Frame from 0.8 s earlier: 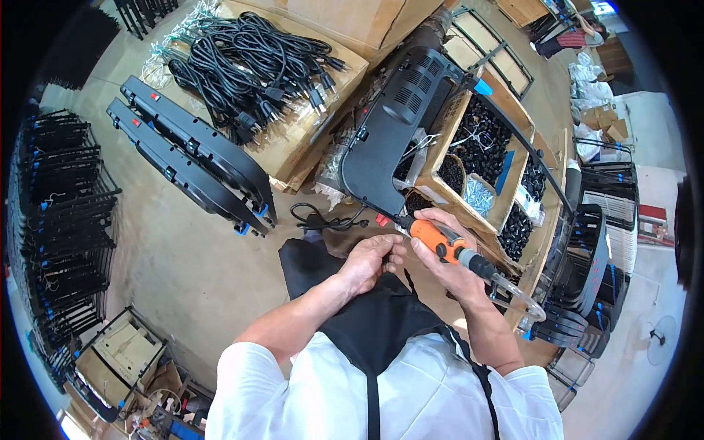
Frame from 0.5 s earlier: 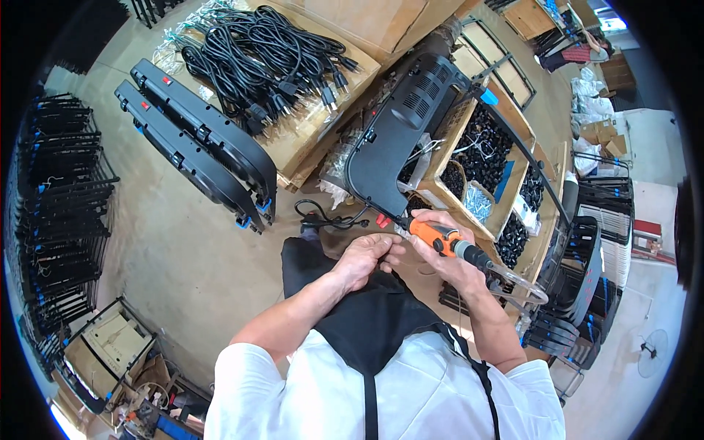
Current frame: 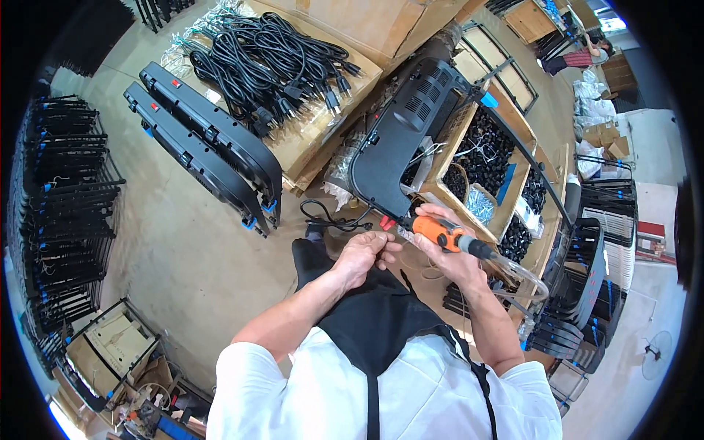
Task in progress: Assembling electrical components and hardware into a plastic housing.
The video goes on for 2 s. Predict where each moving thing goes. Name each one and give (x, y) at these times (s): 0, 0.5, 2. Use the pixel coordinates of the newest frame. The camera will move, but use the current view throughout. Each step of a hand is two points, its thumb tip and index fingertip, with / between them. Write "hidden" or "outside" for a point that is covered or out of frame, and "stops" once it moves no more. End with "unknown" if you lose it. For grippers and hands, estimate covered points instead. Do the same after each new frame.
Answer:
orange electric screwdriver: (445, 235) (449, 246) (420, 214)
left hand: (386, 233)/(393, 239) (379, 211)/(386, 217) (360, 210)/(370, 218)
right hand: (420, 241)/(425, 216) (419, 249)/(429, 217) (394, 221)/(398, 194)

